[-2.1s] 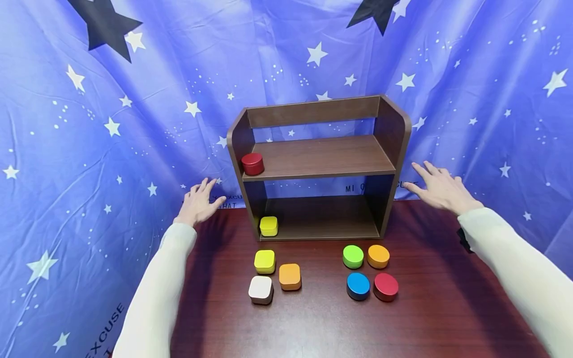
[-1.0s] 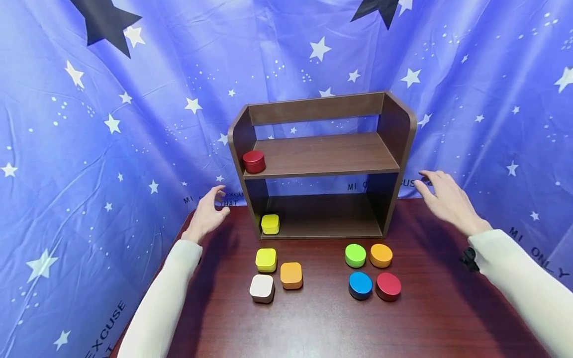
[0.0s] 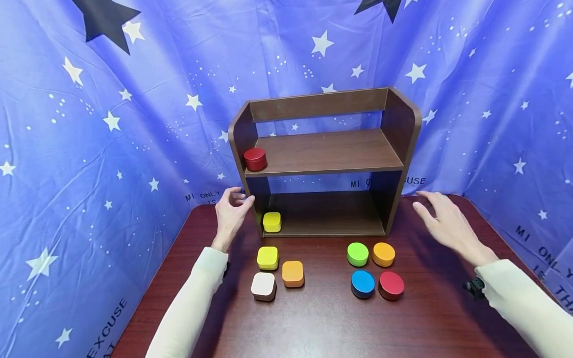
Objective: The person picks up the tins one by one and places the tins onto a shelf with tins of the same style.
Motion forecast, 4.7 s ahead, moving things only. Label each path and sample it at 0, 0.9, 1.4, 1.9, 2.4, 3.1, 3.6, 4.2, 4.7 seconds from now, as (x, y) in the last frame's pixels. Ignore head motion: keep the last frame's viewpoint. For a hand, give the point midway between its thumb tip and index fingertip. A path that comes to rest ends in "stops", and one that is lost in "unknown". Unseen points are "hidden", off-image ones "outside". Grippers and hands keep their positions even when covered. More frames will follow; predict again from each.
orange round tin: (384, 254) (384, 254) (384, 254) (384, 254) (384, 253) (384, 251) (379, 242) (362, 234) (344, 222)
right hand: (422, 199) (403, 233) (394, 246) (389, 251) (386, 256) (385, 254) (380, 244) (365, 237) (346, 224)

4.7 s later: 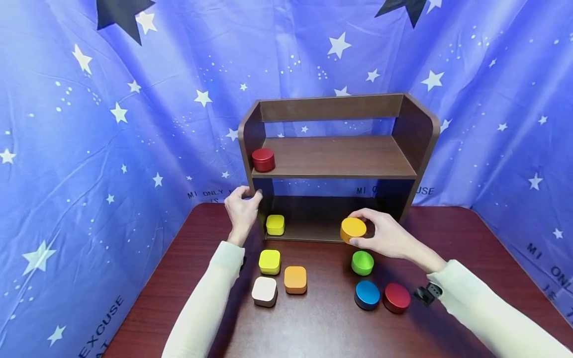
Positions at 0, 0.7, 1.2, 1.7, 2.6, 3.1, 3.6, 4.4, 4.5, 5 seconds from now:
orange round tin: (353, 230) (334, 215) (320, 200) (310, 181) (297, 159) (291, 159) stops
right hand: (354, 232) (334, 216) (321, 200) (311, 181) (298, 157) (292, 157) (292, 158) (292, 159) (293, 159) (308, 159)

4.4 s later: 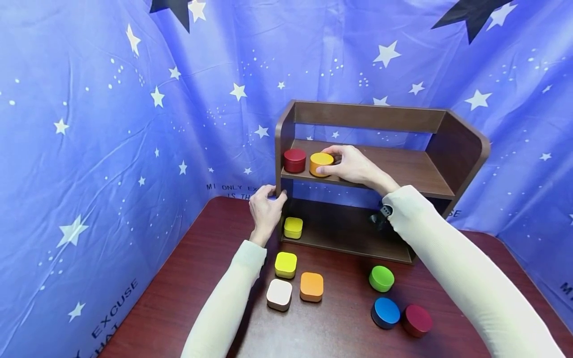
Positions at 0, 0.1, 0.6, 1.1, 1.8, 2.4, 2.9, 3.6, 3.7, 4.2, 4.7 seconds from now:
right hand: (323, 163) (324, 163) (340, 166) (358, 174) (389, 199) (403, 231) (397, 250) (395, 265) (395, 266) (392, 270) (389, 274)

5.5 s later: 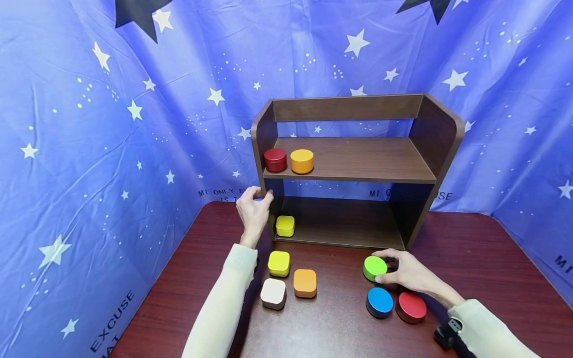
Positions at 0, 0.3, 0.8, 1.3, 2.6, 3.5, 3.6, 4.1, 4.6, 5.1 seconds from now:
green round tin: (375, 268) (375, 268) (375, 268) (375, 267) (368, 261) (362, 250) (361, 248) (357, 240) (356, 226) (355, 207)
right hand: (378, 270) (378, 270) (379, 271) (379, 270) (372, 262) (365, 251) (364, 250) (360, 240) (359, 226) (358, 207)

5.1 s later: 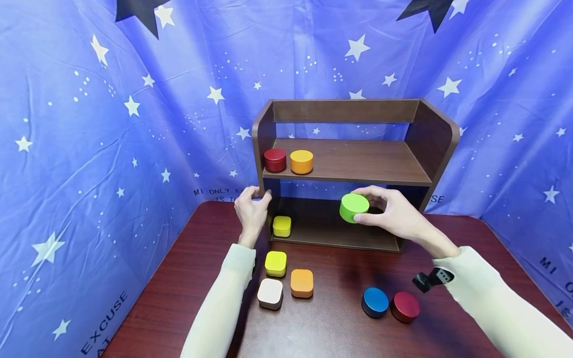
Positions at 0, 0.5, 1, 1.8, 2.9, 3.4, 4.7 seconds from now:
green round tin: (354, 208) (348, 190) (344, 178) (336, 167) (332, 164) stops
right hand: (356, 207) (351, 189) (346, 176) (338, 166) (334, 163) (337, 163) (367, 171)

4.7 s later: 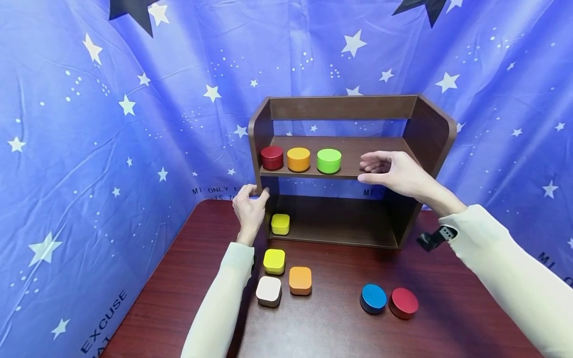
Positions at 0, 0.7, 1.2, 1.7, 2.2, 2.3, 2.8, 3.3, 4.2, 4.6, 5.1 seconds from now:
right hand: (364, 168) (386, 179) (397, 190) (405, 203) (412, 221) (412, 226) (413, 248) (414, 267) (416, 293) (414, 301) (413, 302)

